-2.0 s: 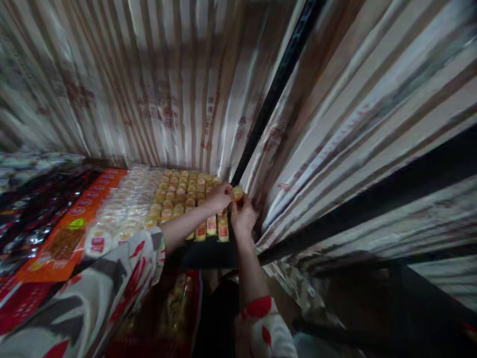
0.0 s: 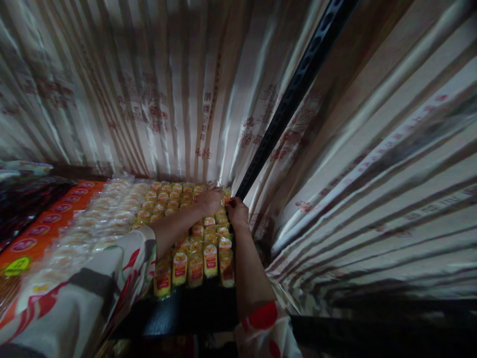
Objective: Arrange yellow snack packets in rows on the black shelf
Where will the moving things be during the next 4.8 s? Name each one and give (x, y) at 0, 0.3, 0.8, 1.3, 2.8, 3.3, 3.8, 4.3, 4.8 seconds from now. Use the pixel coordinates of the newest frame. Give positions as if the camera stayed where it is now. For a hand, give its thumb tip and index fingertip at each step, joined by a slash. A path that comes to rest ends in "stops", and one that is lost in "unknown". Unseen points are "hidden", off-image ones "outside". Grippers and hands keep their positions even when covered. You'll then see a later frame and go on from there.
yellow snack packet: hidden hidden hidden hidden hidden hidden hidden outside (184, 333)
left hand: (218, 203)/(225, 199) (219, 204)/(225, 198) (221, 216)/(230, 212) (221, 301)/(235, 295) unknown
right hand: (228, 206)/(228, 201) (228, 206)/(228, 202) (233, 212)/(233, 207) (232, 279)/(229, 261) unknown

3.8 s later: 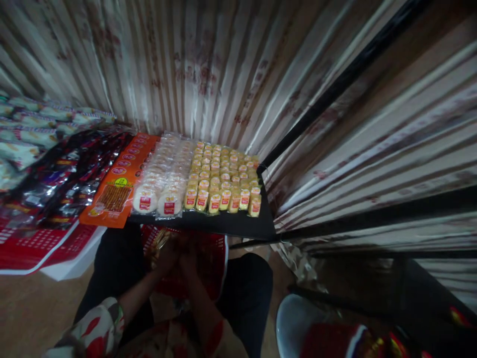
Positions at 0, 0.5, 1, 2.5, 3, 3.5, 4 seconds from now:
yellow snack packet: hidden (202, 249) (239, 227) (272, 164) (262, 166) (260, 166) (258, 168)
left hand: (178, 245)/(183, 245) (195, 251)/(197, 252) (234, 232)/(233, 232) (266, 165)/(267, 166) (259, 163)/(258, 165) (255, 164)/(257, 163) (254, 166)/(259, 161)
right hand: (185, 247)/(183, 238) (203, 256)/(204, 245) (239, 239)/(243, 224) (270, 172)/(272, 166) (263, 171)/(262, 168) (261, 173)/(261, 166) (260, 175)/(258, 167)

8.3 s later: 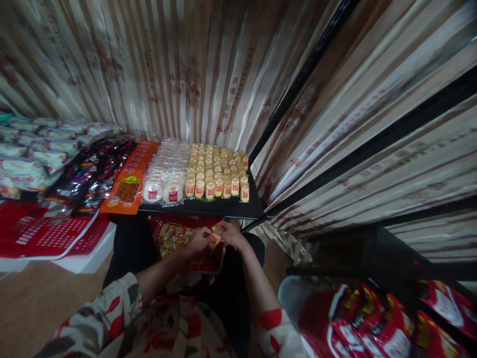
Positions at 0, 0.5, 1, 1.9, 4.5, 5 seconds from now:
yellow snack packet: (215, 241) (223, 232) (239, 202) (262, 175) (249, 166) (248, 164)
right hand: (212, 229)/(214, 232) (223, 214)/(222, 220) (244, 205)/(246, 197) (259, 182)/(263, 176) (253, 176)/(252, 168) (258, 183)/(257, 176)

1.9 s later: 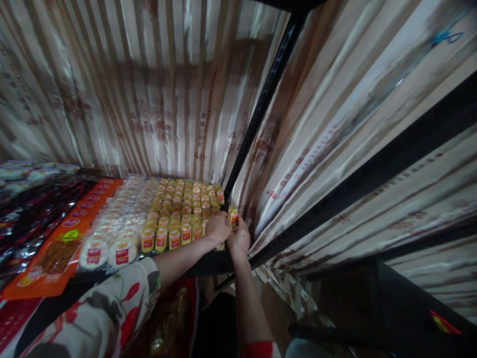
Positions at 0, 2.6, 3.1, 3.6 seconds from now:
yellow snack packet: (233, 216) (223, 201) stops
left hand: (227, 223)/(229, 220) (218, 205)/(224, 206) (221, 222)/(229, 219) (178, 306)/(191, 297)
right hand: (231, 223)/(236, 214) (228, 212)/(228, 202) (231, 223)/(231, 214) (186, 297)/(186, 282)

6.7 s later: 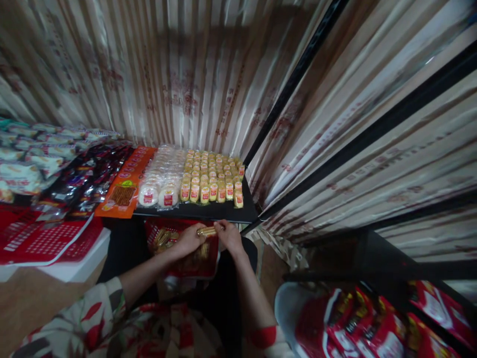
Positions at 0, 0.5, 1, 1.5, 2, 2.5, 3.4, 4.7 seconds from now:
yellow snack packet: (208, 232) (221, 223) (229, 219) (241, 207) (253, 189) (250, 180) (245, 177) (244, 176)
left hand: (204, 239)/(208, 233) (217, 222)/(216, 222) (225, 215)/(225, 212) (241, 201)/(242, 200) (256, 186)/(254, 186) (243, 175)/(248, 174) (239, 177)/(245, 174) (237, 178)/(244, 175)
right hand: (217, 224)/(216, 225) (231, 216)/(228, 214) (238, 218)/(237, 216) (242, 212)/(244, 204) (253, 195)/(258, 188) (249, 182)/(254, 178) (245, 181)/(246, 177) (249, 181)/(246, 178)

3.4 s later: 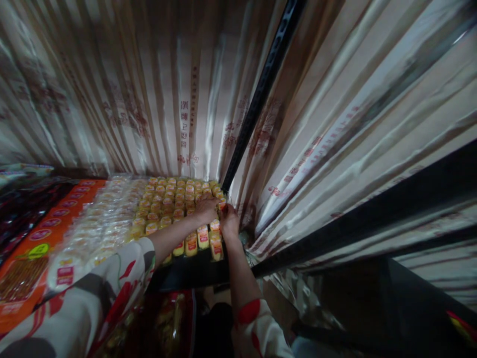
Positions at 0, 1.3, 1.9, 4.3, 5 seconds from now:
left hand: (212, 210)/(221, 204) (210, 212)/(220, 206) (217, 223)/(226, 220) unknown
right hand: (222, 212)/(224, 205) (226, 214)/(223, 208) (228, 222)/(225, 215) unknown

